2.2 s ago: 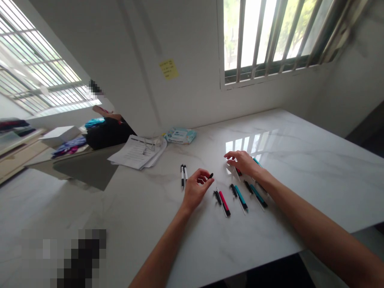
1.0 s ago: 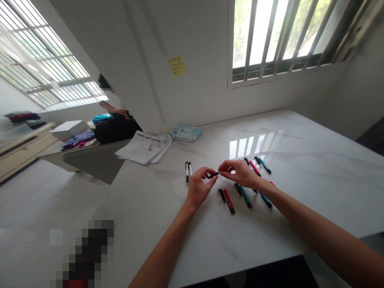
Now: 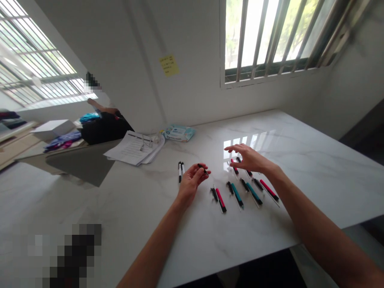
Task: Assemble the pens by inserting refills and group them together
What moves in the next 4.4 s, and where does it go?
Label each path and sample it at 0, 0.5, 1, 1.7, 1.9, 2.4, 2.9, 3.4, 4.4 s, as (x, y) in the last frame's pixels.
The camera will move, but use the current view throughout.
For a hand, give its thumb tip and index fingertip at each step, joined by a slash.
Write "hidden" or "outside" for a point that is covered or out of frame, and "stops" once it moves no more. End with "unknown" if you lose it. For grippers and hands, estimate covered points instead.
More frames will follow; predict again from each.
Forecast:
red pen barrel with black grip: (235, 168) (235, 166) (207, 177) (203, 174) (204, 175) (206, 177) (208, 178) stops
black pen top with clip: (203, 169) (199, 165) (199, 165) (198, 166) (203, 168) (206, 171) (210, 167) stops
left hand: (204, 169)/(205, 166) (205, 170)/(201, 163) (204, 170)/(204, 167) (204, 169)/(202, 166) (208, 173)/(206, 169) (209, 175)/(208, 172) (214, 172)/(213, 169) stops
right hand: (230, 165)/(224, 151) (238, 174)/(227, 156) (211, 186)/(198, 164) (233, 168)/(232, 167) (232, 165)/(230, 167) (225, 168)/(223, 170) (219, 164)/(216, 161) (217, 169)/(214, 165) (236, 164)/(232, 162)

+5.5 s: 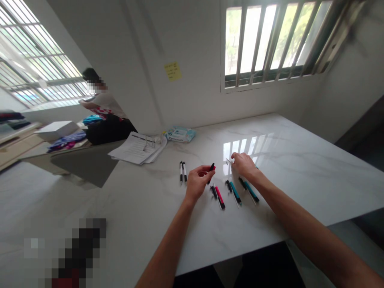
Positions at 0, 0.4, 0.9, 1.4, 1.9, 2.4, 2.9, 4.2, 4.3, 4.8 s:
thin pen refill: hidden hidden hidden (227, 161) (224, 163) (226, 151) (219, 157) (216, 161) stops
right hand: (236, 162)/(232, 158) (234, 161)/(231, 157) (234, 161)/(231, 157) (232, 162)/(229, 158) (231, 162)/(227, 158) (226, 150)/(223, 152) (218, 157)/(216, 161) (224, 153)/(223, 151) (224, 154)/(225, 151) (221, 157)/(221, 151)

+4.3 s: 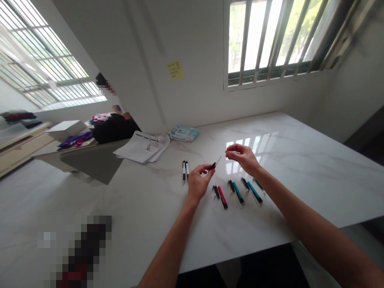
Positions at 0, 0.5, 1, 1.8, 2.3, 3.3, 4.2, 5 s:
red pen barrel with black grip: (211, 170) (212, 170) (211, 171) (203, 169) (204, 170) (204, 170) (208, 171) (208, 170)
black pen top with clip: (212, 166) (213, 167) (216, 168) (226, 154) (225, 157) (227, 156) (218, 168) (217, 166)
right hand: (227, 153)/(227, 150) (224, 156)/(224, 151) (215, 172)/(214, 168) (226, 157)/(224, 153) (226, 159)/(222, 158) (228, 157)/(223, 157) (219, 165)/(222, 169) (220, 165)/(222, 167)

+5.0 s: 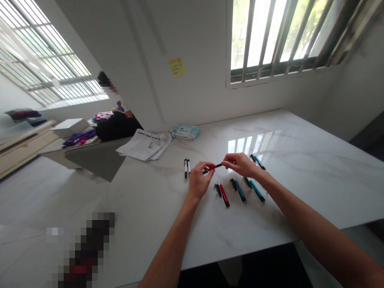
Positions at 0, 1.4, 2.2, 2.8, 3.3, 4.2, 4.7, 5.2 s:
red pen barrel with black grip: (210, 169) (210, 170) (196, 172) (192, 168) stops
black pen top with clip: (219, 165) (220, 166) (194, 164) (190, 160) stops
black pen top with clip: (243, 159) (243, 159) (243, 159) (243, 159) (243, 159) (215, 165) stops
left hand: (214, 170)/(216, 168) (214, 169)/(216, 167) (181, 160)/(184, 157) (186, 160)/(188, 157) (208, 166)/(212, 163) (220, 169)/(216, 167) stops
right hand: (222, 164)/(224, 166) (223, 164)/(222, 163) (202, 181)/(197, 180) (199, 180)/(194, 175) (248, 164)/(238, 148) (218, 175)/(211, 160) (241, 153)/(237, 152) (223, 166)/(223, 161)

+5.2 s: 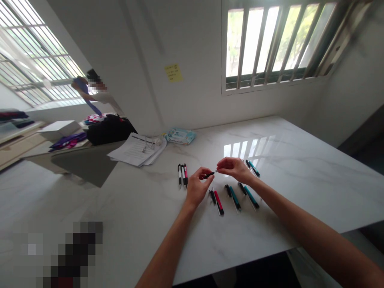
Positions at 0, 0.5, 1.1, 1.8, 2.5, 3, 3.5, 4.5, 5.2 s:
red pen barrel with black grip: (245, 171) (245, 171) (245, 171) (245, 171) (245, 171) (245, 171) (226, 177) (216, 176) (217, 179)
black pen top with clip: (209, 174) (210, 175) (209, 174) (211, 175) (204, 165) (207, 167) (216, 173) (211, 172) (215, 174)
left hand: (214, 175)/(212, 174) (214, 176)/(213, 175) (214, 176)/(213, 174) (216, 177)/(214, 176) (207, 168)/(206, 166) (211, 171)/(210, 168) (220, 177)/(219, 174) (216, 175)/(215, 173) (219, 178)/(217, 175)
right hand: (218, 172)/(218, 167) (217, 174)/(216, 168) (217, 175)/(216, 173) (216, 176)/(218, 176) (240, 159)/(236, 156) (242, 167)/(241, 164) (225, 169)/(223, 164) (237, 166)/(236, 167) (226, 165)/(225, 163)

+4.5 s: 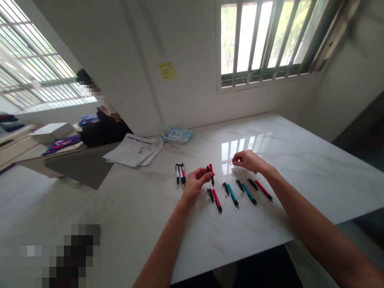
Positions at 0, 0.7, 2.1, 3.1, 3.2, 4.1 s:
thin pen refill: hidden hidden (239, 170) (233, 160) (233, 153) (218, 161)
right hand: (234, 163)/(233, 164) (223, 162)/(222, 161) (234, 157)/(233, 158) (237, 163)/(237, 164) (232, 158)/(233, 159) (219, 166)/(218, 165)

